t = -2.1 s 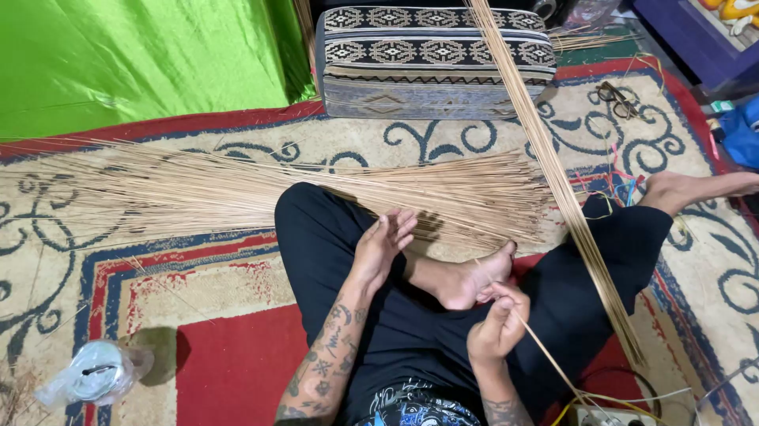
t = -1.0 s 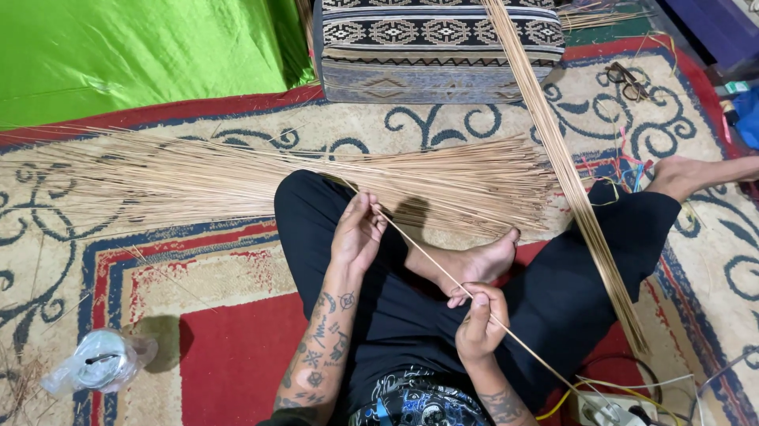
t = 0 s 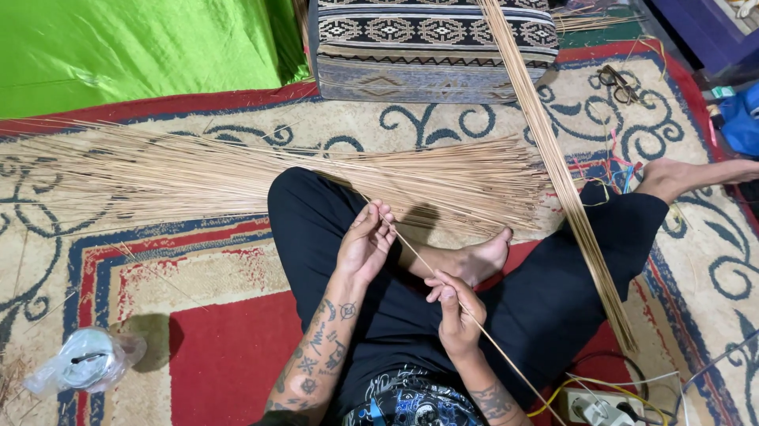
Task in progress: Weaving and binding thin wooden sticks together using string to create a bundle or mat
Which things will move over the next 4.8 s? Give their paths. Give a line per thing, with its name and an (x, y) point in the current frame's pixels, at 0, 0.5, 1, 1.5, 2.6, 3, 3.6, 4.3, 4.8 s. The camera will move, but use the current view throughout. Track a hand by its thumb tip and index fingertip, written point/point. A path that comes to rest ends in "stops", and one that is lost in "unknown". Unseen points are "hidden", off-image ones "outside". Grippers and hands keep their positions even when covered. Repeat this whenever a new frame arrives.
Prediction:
thin wooden stick: (429, 267) (428, 267) (431, 258) (430, 261) (434, 258) (444, 261) (408, 248) (313, 214) (310, 210)
left hand: (374, 209)/(378, 204) (386, 215)/(390, 206) (406, 225)/(417, 211) (390, 216)/(402, 207) (403, 235)/(416, 226) (396, 237)/(400, 222) (418, 245)/(428, 242) (384, 224)/(390, 219) (364, 224)/(371, 219)
right hand: (449, 289)/(436, 271) (445, 288)/(435, 273) (445, 285)/(437, 271) (447, 280)/(441, 272) (454, 273)/(446, 265) (472, 268)/(459, 261) (461, 265)/(448, 256) (457, 269)/(470, 258) (461, 271)/(460, 271)

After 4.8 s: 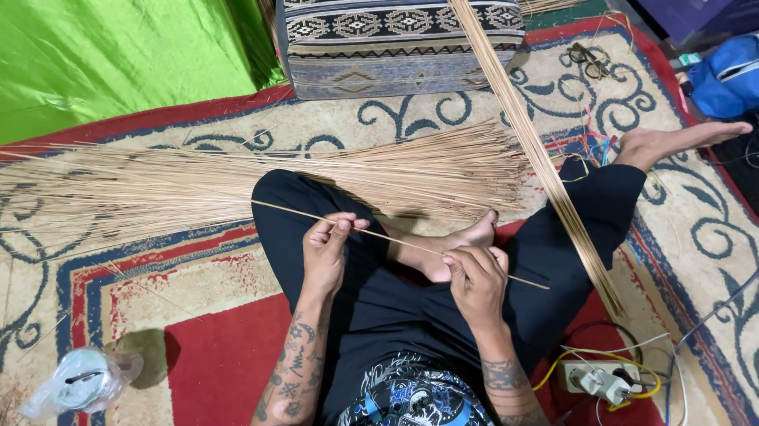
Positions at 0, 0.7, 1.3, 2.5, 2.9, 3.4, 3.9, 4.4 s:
thin wooden stick: (291, 211) (268, 189) (266, 175) (276, 346) (222, 187) (228, 187) stops
left hand: (346, 219)/(353, 214) (374, 230)/(374, 220) (375, 227)/(378, 219) (411, 273)/(408, 272) (339, 220)/(343, 220) (345, 221)/(321, 209) (343, 219)/(327, 215) (346, 220)/(330, 215)
right hand: (445, 256)/(445, 256) (437, 258)/(443, 259) (424, 262)/(425, 259) (440, 249)/(452, 205) (424, 244)/(430, 216) (419, 253)/(410, 235) (404, 276)/(416, 218) (399, 298)/(421, 212)

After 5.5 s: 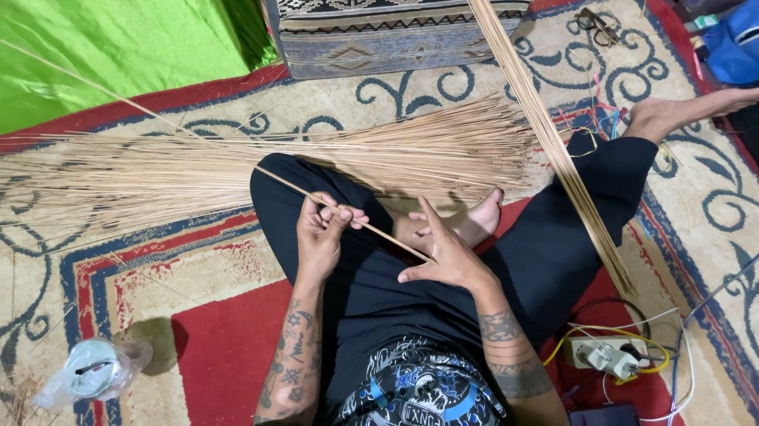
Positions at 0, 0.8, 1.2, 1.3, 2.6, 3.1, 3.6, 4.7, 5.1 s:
thin wooden stick: (231, 153) (290, 99) (339, 143) (342, 148) hidden hidden hidden hidden hidden
thin wooden stick: hidden hidden hidden hidden hidden hidden (339, 176) (380, 186) (407, 197)
left hand: (347, 209)/(333, 202) (400, 202)/(389, 185) (359, 143)/(328, 145) (352, 151)/(332, 151) (397, 190)/(401, 182) (385, 175)/(394, 171) (391, 190)/(392, 183) (360, 176)/(365, 172) (391, 188)/(392, 183)
right hand: (402, 285)/(422, 198) (452, 230)/(443, 229) (512, 252)/(500, 257) (518, 266)/(506, 273) (532, 146)/(536, 135) (444, 212)/(443, 197) (429, 209)/(434, 187) (449, 213)/(443, 204) (461, 205)/(446, 203)

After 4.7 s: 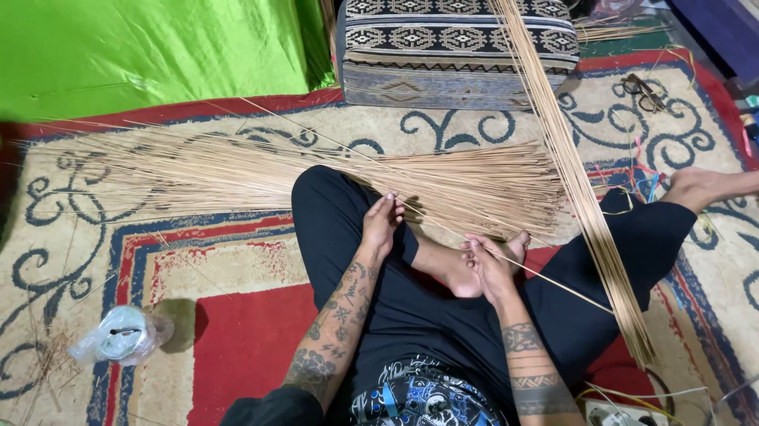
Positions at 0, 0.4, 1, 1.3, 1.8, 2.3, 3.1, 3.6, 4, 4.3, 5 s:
thin wooden stick: (409, 206) (434, 220) (514, 238) (541, 263) (572, 281) (592, 279) (582, 283) (545, 273) (527, 279) (506, 267) (495, 269)
left hand: (392, 194)/(397, 191) (419, 209)/(421, 205) (397, 202)/(404, 202) (429, 220)/(433, 218) (424, 217)/(429, 215) (422, 217)/(426, 212) (376, 197)/(380, 191) (444, 236)/(454, 225) (435, 230)/(442, 221) (406, 221)/(413, 218) (422, 229)/(431, 225)
right hand: (472, 242)/(467, 233) (485, 236)/(471, 232) (521, 234)/(511, 230) (480, 235)/(468, 236) (498, 236)/(481, 240) (488, 238)/(474, 237) (488, 242)/(482, 238) (466, 244)/(458, 239) (463, 249)/(454, 244) (463, 249)/(452, 244) (458, 251)/(447, 243)

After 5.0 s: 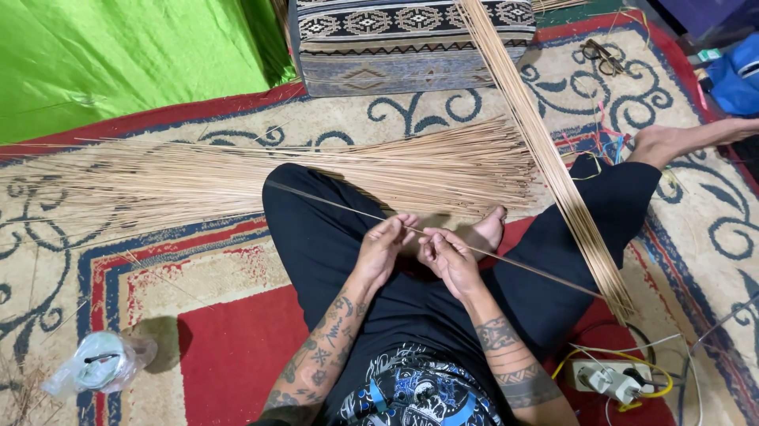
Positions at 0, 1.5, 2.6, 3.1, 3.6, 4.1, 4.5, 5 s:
thin wooden stick: (474, 250) (438, 239) (392, 228) (342, 204) (262, 199) (431, 242) (655, 181) (472, 140)
left hand: (398, 219)/(407, 214) (407, 222)/(413, 215) (406, 228)/(411, 210) (388, 219)/(395, 216) (339, 203)/(348, 200) (417, 240)/(407, 195) (445, 265)/(447, 275) (464, 257)/(467, 245)
right hand: (436, 237)/(425, 229) (430, 239)/(420, 232) (433, 239)/(423, 234) (438, 237)/(429, 231) (479, 224)/(483, 214) (458, 231)/(443, 226) (580, 211)/(568, 190) (480, 203)/(473, 178)

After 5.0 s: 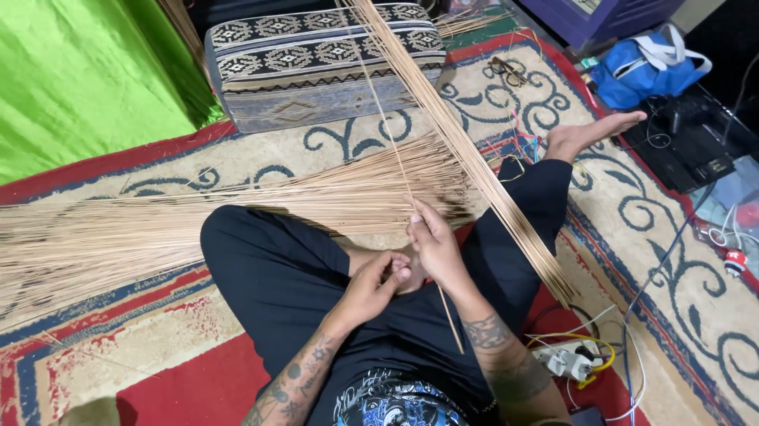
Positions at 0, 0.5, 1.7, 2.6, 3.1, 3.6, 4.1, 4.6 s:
thin wooden stick: (397, 160) (472, 149) (417, 133) hidden hidden hidden hidden hidden
narrow bundle of wooden sticks: (447, 130) (447, 130) (447, 130) (461, 144) (459, 145) (447, 145) (452, 158) (452, 158)
left hand: (409, 273)/(411, 260) (408, 320)/(413, 337) (384, 281)/(389, 298) (393, 295)/(396, 296) (389, 295)/(393, 294) (390, 293)/(394, 292) (392, 292)/(394, 290) (334, 226)/(336, 225)
right hand: (415, 218)/(405, 195) (493, 87)/(483, 78) (401, 217)/(388, 217) (513, 220)/(509, 208) (505, 217)/(514, 218) (477, 227)/(500, 215) (433, 218)/(433, 206) (397, 222)/(395, 219)

